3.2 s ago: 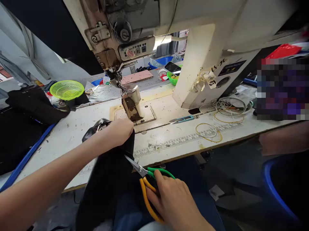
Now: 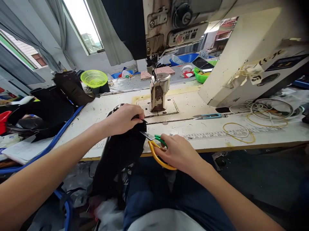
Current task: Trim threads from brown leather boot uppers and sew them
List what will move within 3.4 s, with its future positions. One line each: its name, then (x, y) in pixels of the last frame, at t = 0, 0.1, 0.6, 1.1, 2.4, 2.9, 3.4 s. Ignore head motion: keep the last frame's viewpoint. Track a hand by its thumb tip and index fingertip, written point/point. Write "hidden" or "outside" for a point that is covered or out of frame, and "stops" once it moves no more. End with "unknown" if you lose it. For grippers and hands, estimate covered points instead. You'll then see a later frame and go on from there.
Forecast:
green and yellow handled scissors: (154, 141) (152, 143) (138, 139) (137, 132) (149, 145) (149, 142) (167, 159)
brown leather boot upper: (122, 142) (122, 143) (115, 140) (118, 126) (117, 129) (117, 129) hidden
left hand: (140, 121)/(142, 123) (140, 121)/(142, 123) (139, 120)/(140, 122) (131, 139)/(135, 141) (127, 139)/(125, 135) (128, 139)/(125, 134) unknown
right hand: (154, 146)/(162, 148) (154, 147)/(162, 148) (141, 143)/(146, 141) (137, 138)/(142, 138) (153, 148)/(159, 151) (151, 145)/(158, 144) (161, 162)/(174, 172)

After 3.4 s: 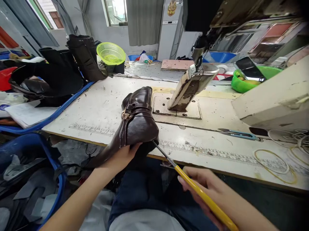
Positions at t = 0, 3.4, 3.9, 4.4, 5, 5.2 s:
green and yellow handled scissors: (181, 172) (235, 195) (239, 191) (230, 187) (210, 177) (208, 176)
brown leather boot upper: hidden (157, 133) (151, 137) (154, 134) (158, 128) (162, 123)
right hand: (174, 175)/(185, 190) (243, 203)/(255, 207) (259, 201)/(258, 204) (242, 195)/(251, 202) (214, 188)/(228, 189) (211, 185)/(224, 185)

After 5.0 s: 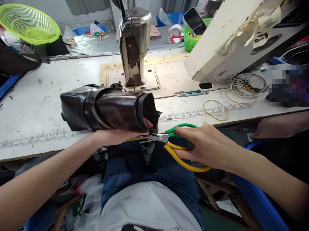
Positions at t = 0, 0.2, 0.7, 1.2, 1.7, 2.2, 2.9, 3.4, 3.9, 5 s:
green and yellow handled scissors: (170, 139) (168, 139) (160, 133) (155, 139) (152, 140) (162, 138) (177, 91) (168, 79) (126, 116) (167, 116)
brown leather boot upper: (110, 111) (110, 104) (116, 87) (124, 92) (125, 90) (128, 95) (131, 102) (118, 112) hidden (109, 135)
left hand: (147, 134)/(146, 133) (150, 131)/(147, 132) (159, 126)/(158, 124) (135, 140)/(142, 139) (114, 108)/(117, 116) (116, 111)/(120, 120) (120, 101)/(106, 104) (109, 92)/(115, 84) unknown
right hand: (173, 147)/(183, 143) (171, 146)/(180, 142) (163, 141)/(167, 135) (157, 145)/(163, 146) (157, 146)/(160, 145) (162, 146)/(165, 149) (181, 106)/(183, 95) (167, 93)/(176, 86) (133, 122)/(137, 119) (173, 116)/(177, 112)

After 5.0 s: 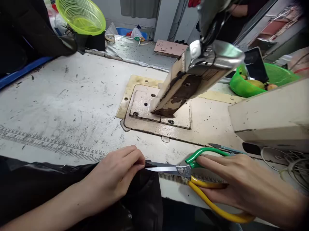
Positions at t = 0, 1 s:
green and yellow handled scissors: (191, 173) (184, 175)
brown leather boot upper: (111, 196) (89, 219)
right hand: (199, 176)/(209, 179) (186, 185)/(201, 182)

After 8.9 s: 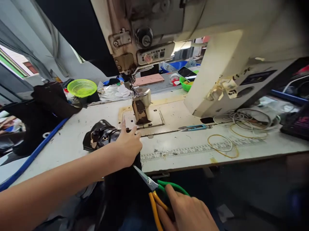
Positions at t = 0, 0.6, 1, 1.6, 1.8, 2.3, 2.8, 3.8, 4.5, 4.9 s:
green and yellow handled scissors: (155, 189) (154, 179) (145, 177) (139, 171) (140, 167) (135, 167) (121, 175) (138, 156) (136, 167) (136, 163)
brown leather boot upper: (113, 168) (115, 164) (111, 170) (107, 172) (108, 173) (107, 174) (98, 144) (104, 144) stops
left hand: (126, 156)/(135, 153) (131, 149)/(135, 155) (129, 154)/(131, 161) (133, 149)/(133, 151) (133, 146)/(133, 149) (133, 149)/(133, 152) (107, 161)/(114, 162) (110, 161)/(113, 149) stops
right hand: (166, 203)/(167, 204) (160, 190)/(163, 186) (153, 189)/(157, 185) (144, 178)/(151, 180) (147, 175)/(152, 174) (140, 173)/(146, 170) (118, 160)/(124, 158) (141, 159)/(148, 162) (140, 173)/(144, 176) (140, 169)/(146, 171)

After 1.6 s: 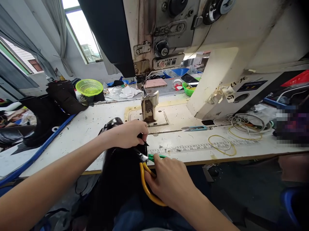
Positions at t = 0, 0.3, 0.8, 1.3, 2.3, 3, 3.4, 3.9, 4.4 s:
green and yellow handled scissors: (146, 162) (147, 160) (142, 159) (127, 166) (144, 150) (142, 160) (142, 157) (155, 170) (144, 179)
brown leather boot upper: (118, 160) (120, 161) (118, 162) (108, 136) (112, 139) (110, 139) (111, 139) (113, 146) (112, 143)
left hand: (141, 142)/(142, 144) (142, 139)/(142, 141) (142, 142)/(142, 144) (117, 152)/(122, 155) (118, 154)/(120, 143) (117, 156)/(121, 143) (117, 155)/(121, 143) (118, 160)/(118, 160) (121, 154)/(123, 152)
right hand: (151, 168)/(157, 171) (154, 166)/(157, 166) (146, 164)/(152, 162) (126, 153)/(130, 152) (147, 153)/(153, 156) (147, 165)/(149, 168) (146, 162)/(152, 163) (158, 174)/(167, 176) (145, 178)/(146, 201)

